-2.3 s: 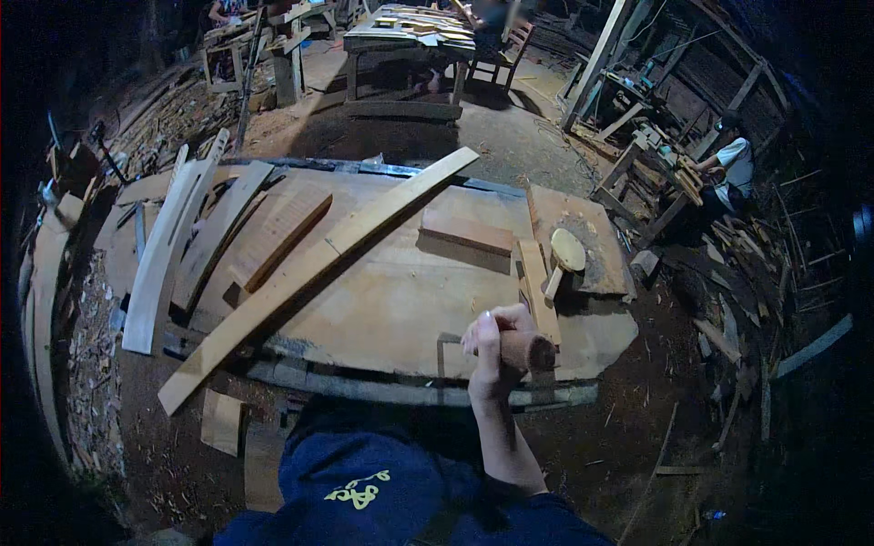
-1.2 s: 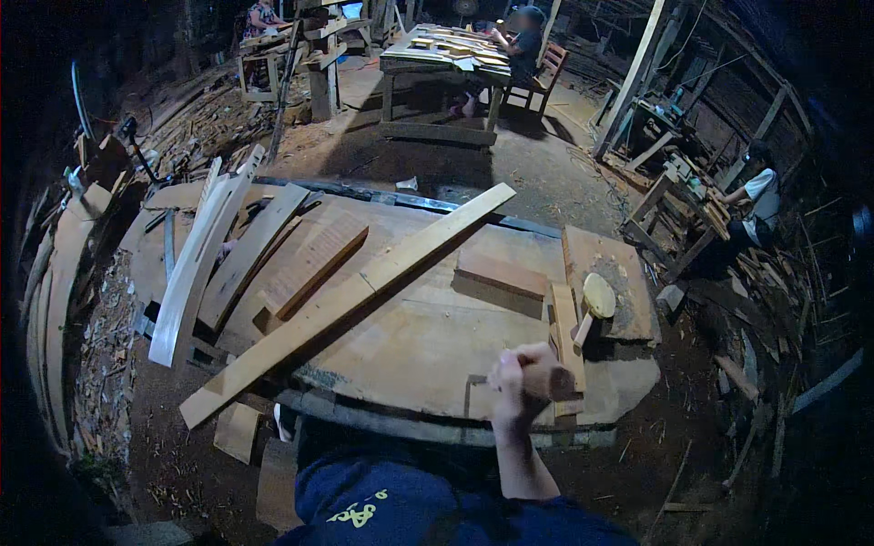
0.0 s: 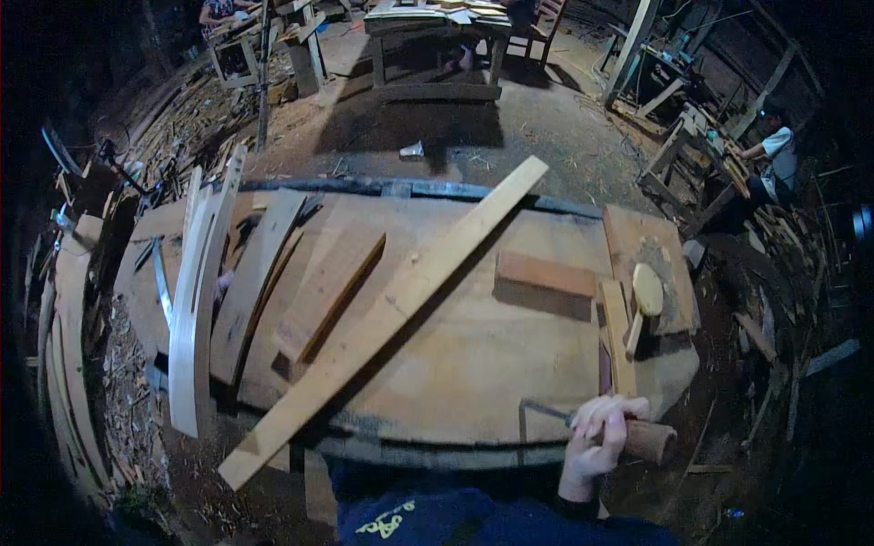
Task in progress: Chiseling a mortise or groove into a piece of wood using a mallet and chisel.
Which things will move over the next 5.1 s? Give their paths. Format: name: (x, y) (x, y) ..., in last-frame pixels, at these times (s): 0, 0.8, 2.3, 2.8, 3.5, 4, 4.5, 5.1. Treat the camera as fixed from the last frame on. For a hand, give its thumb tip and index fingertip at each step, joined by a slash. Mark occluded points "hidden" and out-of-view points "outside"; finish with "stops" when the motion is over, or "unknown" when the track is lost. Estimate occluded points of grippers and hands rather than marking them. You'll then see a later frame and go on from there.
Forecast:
wooden-handled chisel: (601, 427) (592, 453) (490, 345) (495, 346) (487, 347) (490, 345) (497, 303) (482, 305)
left hand: (339, 482)/(337, 484) (408, 331)/(381, 295) (389, 376)/(372, 334) (389, 375)/(372, 335) (389, 377)/(372, 334) (451, 388)/(418, 317) (513, 335)/(511, 324) (495, 341)/(491, 326)
right hand: (614, 408)/(614, 407) (614, 434)/(612, 438) (534, 314)/(528, 324) (549, 312)/(541, 324) (540, 312)/(529, 324) (502, 302)/(507, 311) (497, 330)/(493, 309) (550, 281)/(564, 252)

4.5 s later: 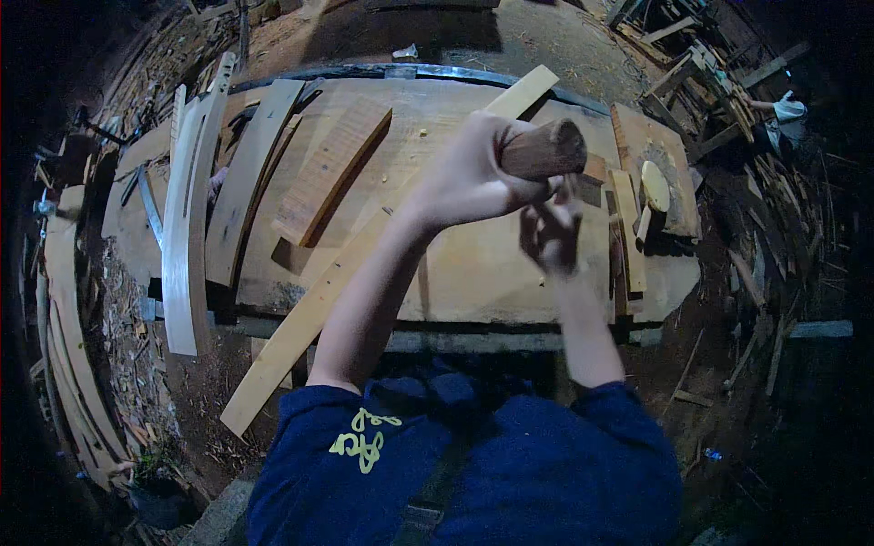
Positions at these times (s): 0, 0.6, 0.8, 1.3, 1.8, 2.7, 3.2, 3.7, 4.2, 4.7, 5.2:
wooden-handled chisel: (526, 153) (509, 155) (504, 154) (494, 126) (449, 106) (502, 139) (516, 172) (517, 191) (515, 186) (513, 191) (505, 181)
reddish-brown wooden block: (591, 171) (569, 157) (585, 114) (789, 229) (746, 197) (552, 123) (747, 190) (645, 202) (751, 251) (633, 217) (682, 228)
left hand: (543, 186)/(540, 176) (523, 194)/(518, 178) (519, 197)/(524, 180) (522, 164)/(530, 149) (496, 117)/(507, 103) (542, 155)/(540, 143) (547, 192)/(539, 178) (562, 205)/(554, 195) (560, 206)/(555, 192) (555, 209)/(546, 199) (545, 203)/(536, 190)
right hand: (516, 195)/(515, 171) (560, 166)/(573, 139) (588, 137)/(605, 117) (814, 277)/(772, 189) (755, 248)/(719, 185) (644, 221)/(649, 133) (649, 228)/(690, 141) (639, 252)/(658, 206) (721, 259)/(706, 226) (642, 287)/(646, 234) (642, 262)/(680, 207)

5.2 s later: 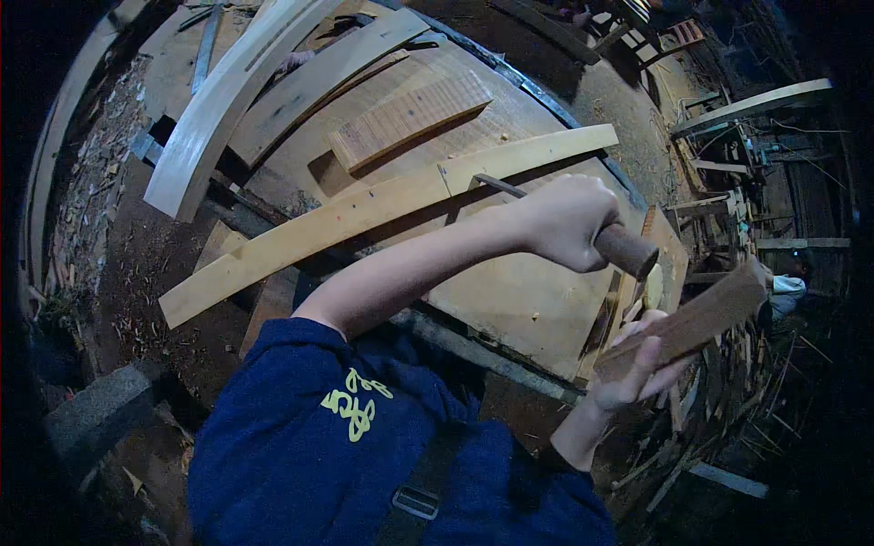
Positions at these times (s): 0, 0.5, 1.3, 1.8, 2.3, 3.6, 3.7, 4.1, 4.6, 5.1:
wooden-handled chisel: (571, 221) (564, 225) (550, 210) (564, 225) (570, 245) (564, 251) (566, 250) (566, 248) (566, 241) (562, 255)
reddish-brown wooden block: (686, 328) (677, 376) (660, 323) (686, 382) (689, 414) (647, 325) (674, 344) (699, 400) (582, 315) (567, 299)
left hand: (594, 256)/(591, 242) (586, 260)/(581, 247) (577, 246)/(574, 234) (590, 260)/(591, 245) (593, 281)/(590, 264) (581, 288)/(579, 276) (583, 287)/(582, 274) (586, 287)/(590, 273) (581, 283)/(581, 266) (573, 289)/(597, 250)
right hand: (649, 338)/(688, 312) (621, 398)/(650, 337) (605, 366)/(623, 308) (649, 382)/(663, 358) (630, 388)/(671, 354) (624, 371)/(652, 343) (641, 381)/(667, 345) (596, 355)/(651, 341) (567, 305)/(591, 296) (577, 276)/(600, 237)

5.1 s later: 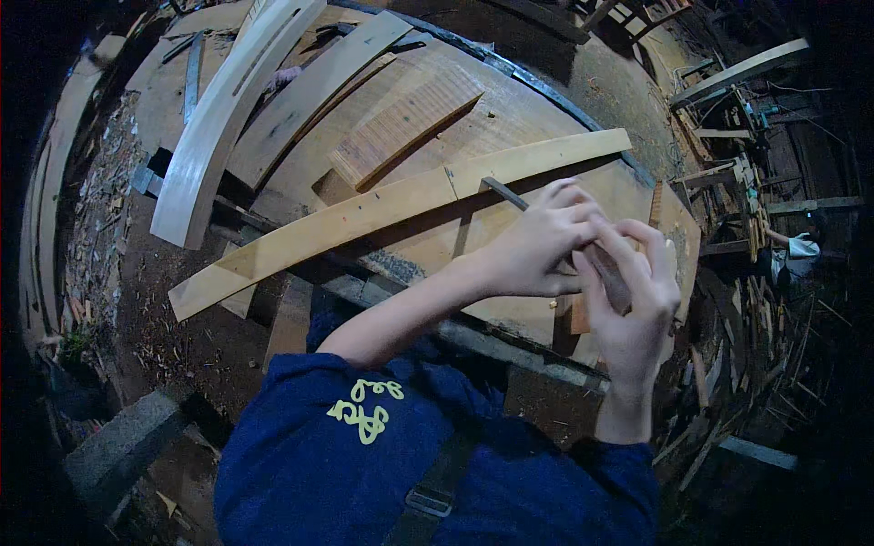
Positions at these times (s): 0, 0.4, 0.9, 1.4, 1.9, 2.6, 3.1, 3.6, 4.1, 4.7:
wooden-handled chisel: (571, 243) (558, 221) (561, 226) (592, 248) (592, 277) (582, 262) (603, 244) (604, 198) (596, 184) (592, 169)
long pale yellow plank: (399, 201) (401, 203) (409, 204) (409, 198) (419, 188) (417, 185) (420, 206) stops
left hand: (585, 276)/(606, 234) (440, 171)/(435, 167) (438, 180)/(437, 174) (445, 176)/(446, 163) (465, 149)/(448, 150) (465, 140)/(453, 148) (466, 156)/(465, 162) (427, 130)/(451, 141) (432, 131)/(451, 144) (435, 133)/(455, 145)
right hand: (587, 264)/(607, 222) (600, 265)/(597, 221) (601, 273)/(604, 232) (634, 289)/(626, 274) (622, 321)/(617, 306) (613, 311)/(613, 297) (657, 231)/(676, 213) (645, 154)/(633, 176) (621, 135)/(614, 160) (616, 121)/(608, 142)

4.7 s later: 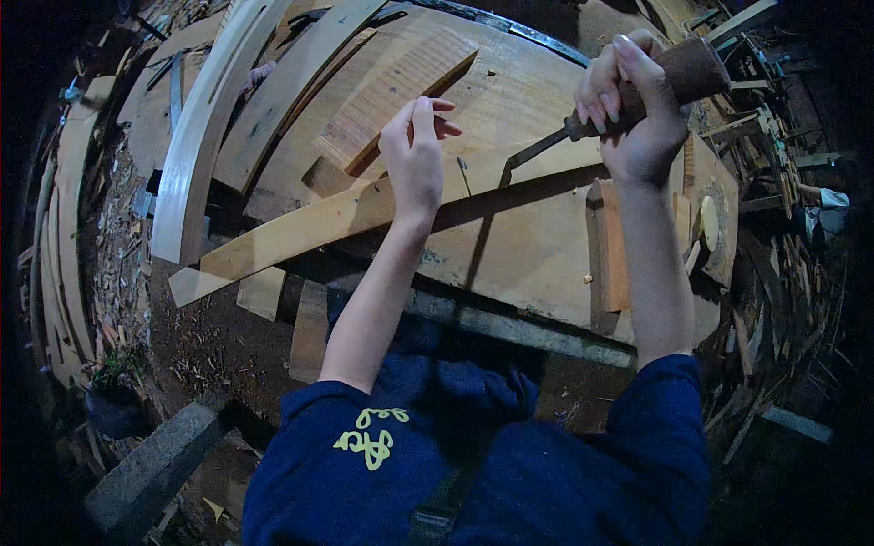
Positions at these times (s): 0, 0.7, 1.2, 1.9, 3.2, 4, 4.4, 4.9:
wooden-handled chisel: (610, 108) (580, 96) (574, 67) (607, 71) (592, 64) (575, 66) (595, 67) (603, 73)
left hand: (424, 99)/(452, 109) (703, 78)/(677, 69) (640, 64)/(611, 68) (664, 95)/(636, 88) (660, 88)/(630, 75) (635, 92)/(611, 82) (650, 96)/(620, 96) (659, 100)/(626, 100)
right hand: (629, 45)/(624, 73) (537, 91)/(556, 74) (599, 248)/(632, 221) unknown

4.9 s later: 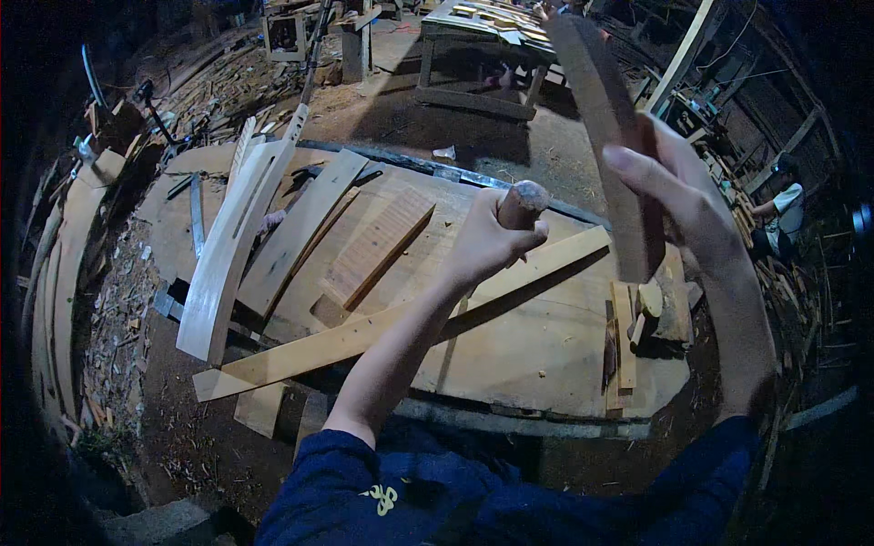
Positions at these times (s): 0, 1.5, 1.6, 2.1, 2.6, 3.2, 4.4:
wooden-handled chisel: (509, 221) (538, 226) (535, 227) (527, 219) (532, 216) (506, 232) (498, 252)
reddish-brown wooden block: (615, 143) (548, 130) (553, 153) (651, 125) (542, 160) (551, 319) (492, 328)
left hand: (550, 227)/(528, 235) (570, 244)/(546, 244) (572, 245)/(546, 246) (561, 235)/(543, 232) (566, 235)/(547, 233) (539, 251)/(515, 254) (420, 314)/(416, 298)
right hand: (618, 166)/(607, 136) (605, 141)/(602, 98) (598, 160)/(594, 111) (628, 118)/(632, 68) (574, 169)/(555, 114) (563, 342)/(559, 301) (529, 214)/(516, 220)

